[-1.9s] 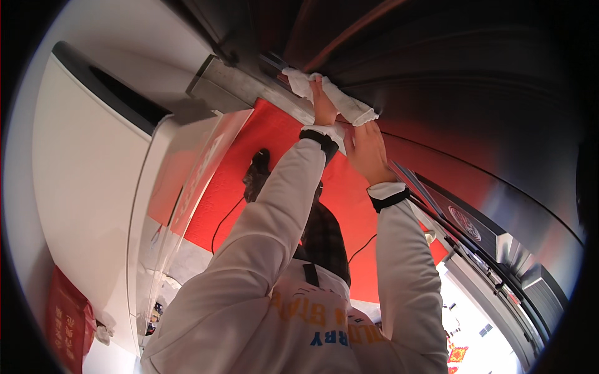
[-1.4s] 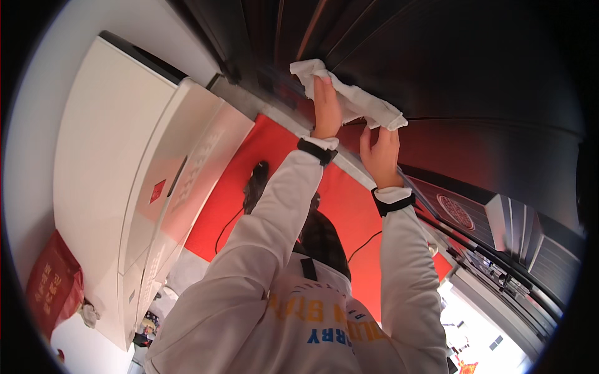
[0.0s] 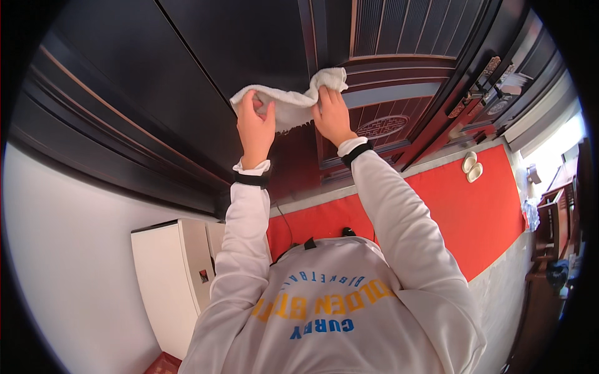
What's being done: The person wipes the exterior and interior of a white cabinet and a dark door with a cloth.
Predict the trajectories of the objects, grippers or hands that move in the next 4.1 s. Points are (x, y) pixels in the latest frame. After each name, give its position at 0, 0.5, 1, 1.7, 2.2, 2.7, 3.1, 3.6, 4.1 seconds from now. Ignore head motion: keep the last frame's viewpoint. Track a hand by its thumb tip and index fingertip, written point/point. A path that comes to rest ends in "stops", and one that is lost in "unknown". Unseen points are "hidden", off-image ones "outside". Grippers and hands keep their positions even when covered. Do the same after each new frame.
white cloth: (290, 103) (327, 104) (344, 118) (328, 121) (380, 100) (396, 105) (387, 125) (382, 139) (353, 143)
left hand: (272, 103)/(254, 90) (293, 104)/(286, 102) (316, 127)/(312, 129) (307, 134)/(301, 132) (358, 111)/(351, 102) (376, 111)/(365, 101) (371, 125)/(366, 121) (373, 141)/(371, 135) (344, 145)/(341, 140)
right hand: (314, 103)/(320, 83) (353, 104)/(359, 88) (365, 106)/(371, 97) (338, 122)/(345, 103) (392, 100)/(406, 91) (410, 101)/(424, 95) (399, 125)/(410, 119) (395, 138)/(401, 136) (365, 142)/(376, 144)

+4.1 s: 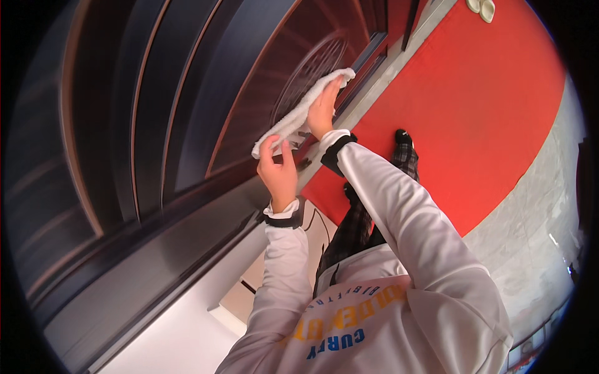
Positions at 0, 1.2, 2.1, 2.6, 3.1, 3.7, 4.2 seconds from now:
white cloth: (300, 113) (214, 200) (202, 208) (235, 200) (254, 186) (289, 168) (310, 139)
left hand: (285, 142)/(276, 137) (215, 239)/(205, 239) (203, 238)/(192, 238) (220, 218)/(206, 216) (242, 204)/(233, 199) (277, 187)/(271, 180) (301, 166)/(291, 155)
right hand: (319, 88)/(338, 75) (224, 207)/(208, 185) (211, 214)/(190, 195) (250, 194)/(235, 173) (265, 187)/(251, 167) (302, 163)/(297, 144) (328, 131)/(320, 114)

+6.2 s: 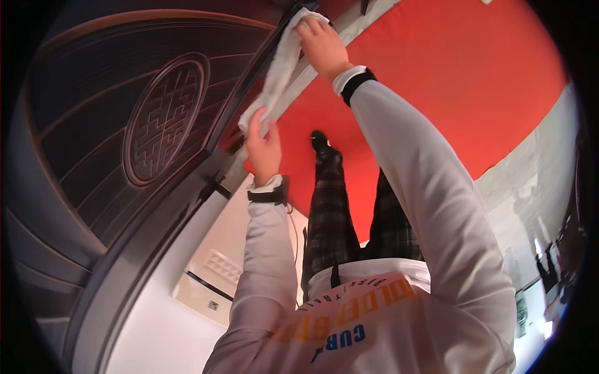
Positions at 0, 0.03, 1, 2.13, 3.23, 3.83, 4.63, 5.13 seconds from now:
white cloth: (281, 70) (285, 74) (307, 277) (302, 316) (305, 318) (310, 314) (327, 292) (313, 280)
white cabinet door: hidden hidden (286, 307) (281, 297) (295, 300) (300, 297) (289, 285) (287, 274)
left hand: (268, 122)/(259, 111) (277, 117)/(269, 106) (318, 292)/(316, 295) (313, 322)/(311, 324) (322, 325)/(321, 327) (328, 320)/(328, 322) (333, 304)/(330, 304) (309, 291)/(307, 290)
right hand: (299, 47)/(293, 33) (303, 40)/(300, 30) (288, 255)/(281, 256) (290, 309)/(287, 311) (287, 306)/(284, 308) (290, 306)/(287, 308) (317, 281)/(317, 274) (318, 267)/(314, 261)

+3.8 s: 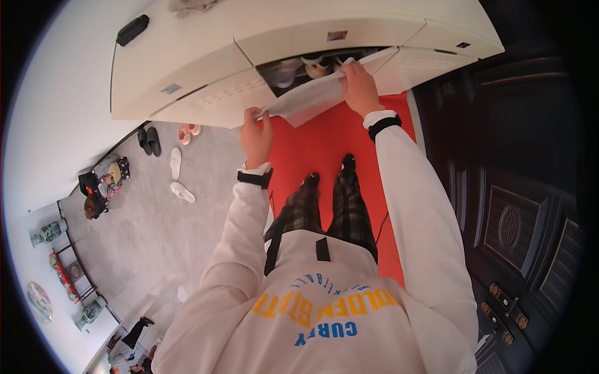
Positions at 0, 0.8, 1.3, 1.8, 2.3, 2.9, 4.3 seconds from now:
white cloth: (307, 95) (370, 169) (389, 160) (407, 157) (404, 165) (397, 136) (386, 130)
white cabinet door: (332, 93) (373, 105) (388, 118) (398, 125) stops
left hand: (264, 114)/(258, 111) (355, 171)/(354, 165) (377, 144)/(376, 138) (398, 141)/(401, 129) (407, 151)/(401, 127) (398, 101)/(381, 85) (373, 109)/(361, 90)
right hand: (343, 79)/(343, 72) (390, 167)/(389, 166) (409, 183)/(409, 178) (428, 183)/(429, 179) (411, 195)/(415, 192) (399, 171)/(407, 166) (391, 165)/(403, 154)

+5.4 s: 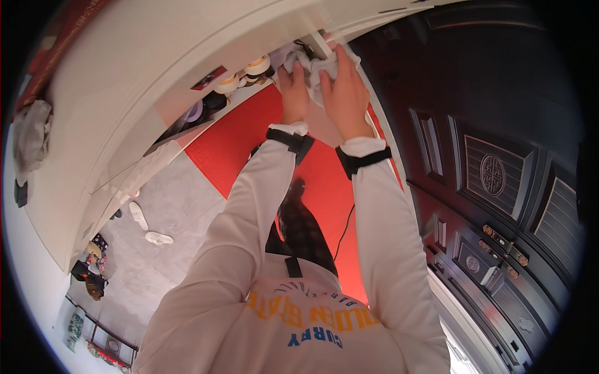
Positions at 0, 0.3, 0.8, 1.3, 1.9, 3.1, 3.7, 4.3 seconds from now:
white cloth: (316, 68) (320, 67) (371, 151) (370, 155) (332, 105) (314, 98) (315, 109) (326, 117)
white cabinet door: (328, 93) (326, 103) (334, 101) (341, 113) stops
left hand: (297, 60)/(292, 59) (306, 69)/(297, 63) (367, 148)/(351, 128) (375, 150)/(358, 122) (319, 77)/(305, 59) (309, 79)/(283, 63) (313, 91)/(294, 74) (292, 83)/(296, 75)
right hand: (323, 73)/(341, 47) (327, 75)/(348, 64) (380, 164)/(390, 154) (368, 172)/(374, 172) (333, 134)/(345, 123) (319, 122)/(328, 115) (315, 123)/(326, 117) (333, 130)/(350, 129)

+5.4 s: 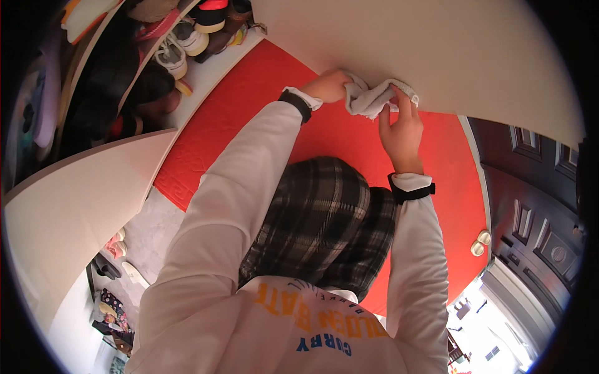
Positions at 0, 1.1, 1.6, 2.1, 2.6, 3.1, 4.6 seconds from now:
white cloth: (374, 97) (317, 63) (345, 84) (357, 85) (473, 49) (487, 71) (357, 99)
left hand: (349, 90)/(352, 90) (296, 59)/(301, 56) (322, 59)/(329, 59) (342, 66)/(343, 62) unknown
right hand: (388, 104)/(393, 85) (342, 84)/(341, 61) (366, 108)/(367, 86) (380, 107)/(381, 86) (468, 91)/(525, 85) (500, 108)/(526, 106) (379, 115)/(380, 101)

